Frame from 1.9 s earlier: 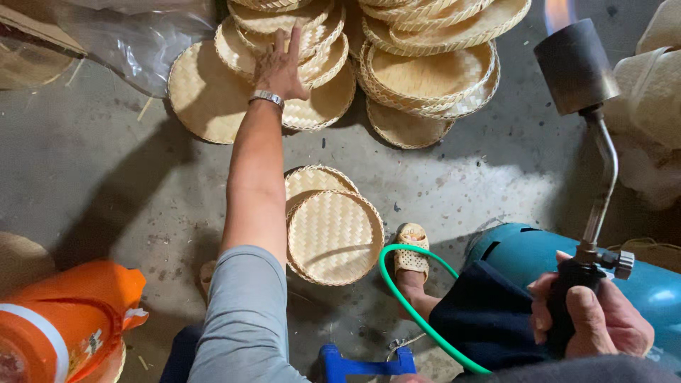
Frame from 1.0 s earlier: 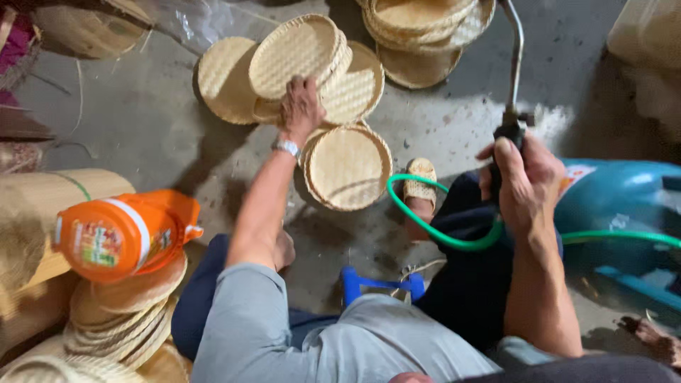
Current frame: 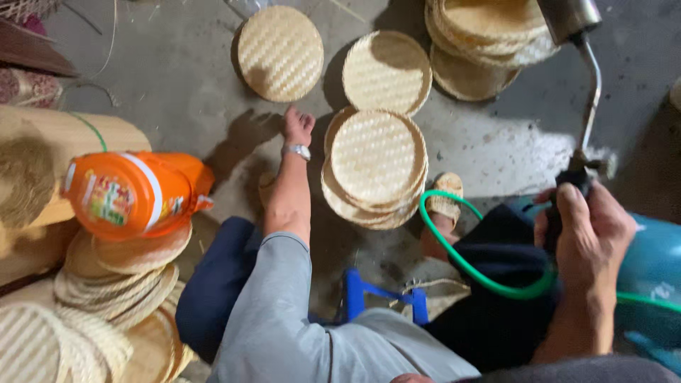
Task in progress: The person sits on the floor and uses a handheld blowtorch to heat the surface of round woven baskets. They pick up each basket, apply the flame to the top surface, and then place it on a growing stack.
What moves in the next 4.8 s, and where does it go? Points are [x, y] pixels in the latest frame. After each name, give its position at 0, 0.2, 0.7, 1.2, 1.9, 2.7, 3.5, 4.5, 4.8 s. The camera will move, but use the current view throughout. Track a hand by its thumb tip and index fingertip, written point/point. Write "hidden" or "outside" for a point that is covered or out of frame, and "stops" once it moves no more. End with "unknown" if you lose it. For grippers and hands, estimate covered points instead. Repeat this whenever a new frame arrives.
gas blowtorch with green hose: [588, 122] [589, 107] [555, 98] [564, 124] [616, 138] [589, 137] [557, 173] [408, 226] [410, 225]
round woven basket: [280, 53] [280, 53] [279, 37] [335, 73] [383, 159] stops
round woven basket: [387, 72] [387, 72] [387, 72] [387, 72] [383, 78] [301, 58] [260, 60] [229, 28] [242, 32]
left hand: [292, 94]/[296, 101] [271, 89]/[285, 99] [261, 63]/[267, 60] [342, 132]/[343, 136] [358, 84]/[329, 67] [280, 83]/[281, 75] [243, 170]/[243, 147] [203, 160]/[195, 138] [204, 156]/[200, 138]
right hand: [567, 184]/[546, 196] [564, 170]/[544, 182] [536, 169]/[521, 178] [545, 190]/[529, 198] [586, 205]/[561, 209] [546, 213]/[533, 219] [512, 227]/[505, 226] [426, 284]/[433, 279] [436, 275]/[438, 277]

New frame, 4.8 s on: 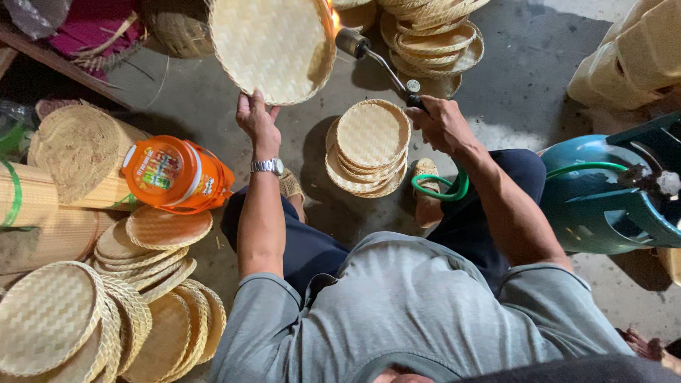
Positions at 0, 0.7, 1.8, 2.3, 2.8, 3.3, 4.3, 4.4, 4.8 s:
gas blowtorch with green hose: [390, 72] [407, 60] [333, 65] [352, 68] [370, 63] [384, 74] [421, 35] [414, 46] [381, 65]
round woven basket: [272, 45] [297, 51] [305, 60] [287, 77] [289, 79] [285, 52] [366, 104] [372, 122] [362, 148]
left hand: [256, 88]/[253, 79] [262, 88]/[263, 78] [270, 88]/[263, 77] [253, 90]/[246, 72] [251, 92]/[244, 75] [257, 91]/[256, 83] [287, 97]/[271, 82] [296, 100]/[285, 82] [329, 116]/[329, 100]
right hand: [411, 107]/[414, 119] [425, 93]/[429, 113] [362, 101]/[369, 107] [387, 100]/[395, 112] [399, 100]/[406, 116] [401, 116]/[403, 130] [414, 93]/[426, 84] [415, 103]/[425, 92] [398, 119]/[406, 107]

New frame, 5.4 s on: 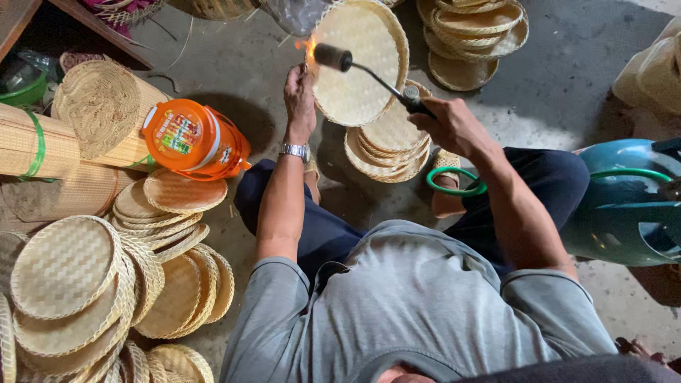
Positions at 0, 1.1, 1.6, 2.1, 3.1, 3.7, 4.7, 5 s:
gas blowtorch with green hose: [381, 81] [413, 77] [423, 72] [435, 59] [382, 50] [467, 57] [380, 87] [375, 107]
round woven basket: [358, 62] [307, 38] [310, 36] [314, 38] [336, 48] [345, 102] [332, 69] [303, 59]
left hand: [310, 69]/[310, 60] [268, 71]/[269, 63] [266, 69]/[267, 60] [267, 66]/[266, 56] [289, 64]/[288, 57] [339, 111]/[330, 83] [296, 71]/[304, 62] [266, 66]/[274, 53]
right hand: [416, 114]/[423, 117] [430, 118]/[436, 122] [445, 103]/[452, 120] [455, 98]/[459, 118] [419, 87]/[424, 101] [479, 102]/[477, 121] [410, 122]/[417, 130] [410, 135]/[418, 140]

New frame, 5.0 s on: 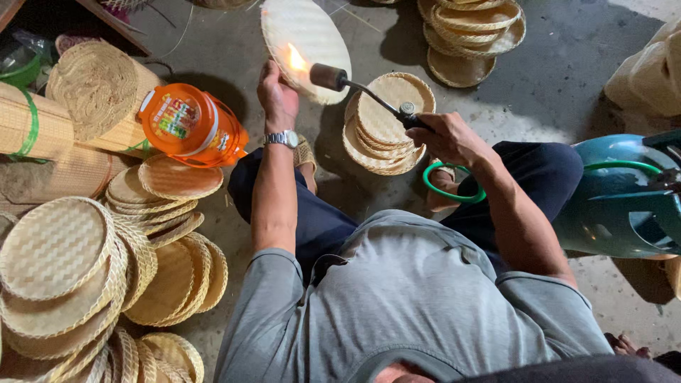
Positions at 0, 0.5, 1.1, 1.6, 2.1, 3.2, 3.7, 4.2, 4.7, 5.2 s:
gas blowtorch with green hose: [378, 100] [390, 99] [422, 72] [443, 54] [424, 80] [375, 70] [403, 33] [379, 26] [428, 18] [465, 13]
round woven basket: [305, 49] [274, 39] [286, 27] [306, 34] [312, 38] [293, 42] [131, 119] hidden hidden hidden
left hand: [268, 55]/[276, 41] [231, 59]/[237, 43] [227, 45]/[230, 31] [238, 43]/[242, 41] [254, 45]/[257, 45] [252, 47]/[254, 32] [151, 109]/[141, 97] outside [265, 99]/[238, 78] [382, 140]/[380, 134]
right hand: [412, 129]/[420, 135] [421, 133]/[426, 137] [452, 109]/[454, 127] [467, 89]/[467, 112] [447, 107]/[451, 124] [418, 110]/[424, 117] [430, 72]/[436, 86] [414, 66]/[417, 75] [448, 52]/[453, 67] [472, 54]/[470, 69]

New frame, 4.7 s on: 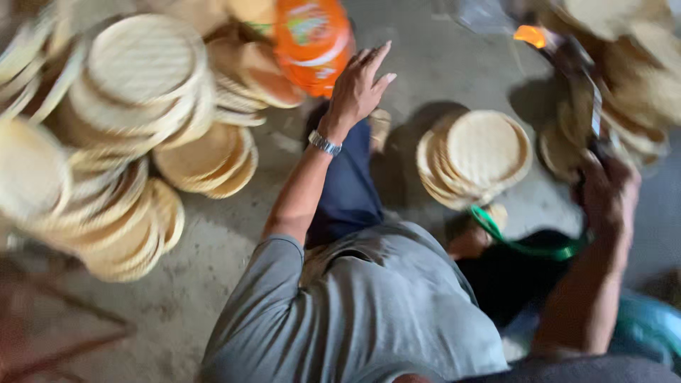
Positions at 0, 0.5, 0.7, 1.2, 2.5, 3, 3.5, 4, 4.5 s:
gas blowtorch with green hose: [594, 112] [631, 131] [633, 127] [655, 133] [676, 136] [677, 136] outside [649, 125] [550, 110]
round woven basket: [488, 148] [488, 148] [488, 148] [483, 157] [483, 32] [478, 25] [478, 0] outside outside
left hand: [391, 77]/[384, 42] [452, 179]/[453, 172] [470, 169]/[462, 146] [460, 156]/[450, 140] [444, 69]/[446, 46] [447, 62]/[440, 44] [448, 52]/[442, 30] [440, 37]/[433, 17] [442, 30]/[433, 12]
right hand: [586, 156]/[578, 171] [604, 172]/[590, 183] [601, 171]/[584, 181] [623, 174]/[606, 186] [635, 177]/[614, 187] [634, 176]/[614, 188] [644, 180]/[621, 194] [610, 174]/[594, 187] [536, 163]/[539, 169]

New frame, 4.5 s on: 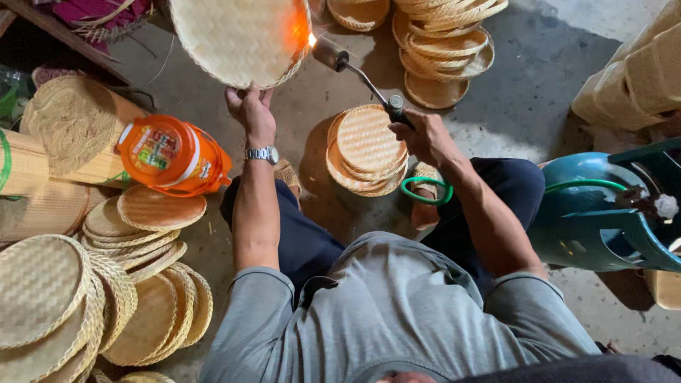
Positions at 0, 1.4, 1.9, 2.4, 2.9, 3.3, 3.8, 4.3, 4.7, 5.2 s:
gas blowtorch with green hose: [367, 83] [371, 39] [365, 83] [492, 55] [469, 15] [451, 2] outside [431, 19] [379, 84] [385, 84]
round woven basket: [242, 30] [311, 36] [321, 57] [327, 63] [346, 66] [367, 51] [388, 80] [387, 116] [309, 50] [278, 47]
left hand: [255, 80]/[239, 73] [276, 83]/[269, 75] [287, 100]/[283, 84] [293, 111]/[290, 92] [319, 123]/[320, 111] [338, 117]/[336, 104] [338, 92]/[305, 73] [326, 90]/[327, 99] [275, 84]/[270, 79] [255, 87]/[252, 82]
right hand: [391, 125]/[398, 126] [394, 87]/[398, 96] [388, 127]/[392, 132] [465, 112]/[470, 121] [445, 73]/[449, 74] [424, 67]/[433, 63] [439, 72]/[449, 64] [435, 81]/[443, 73] [412, 113]/[417, 118] [414, 118]/[420, 126]

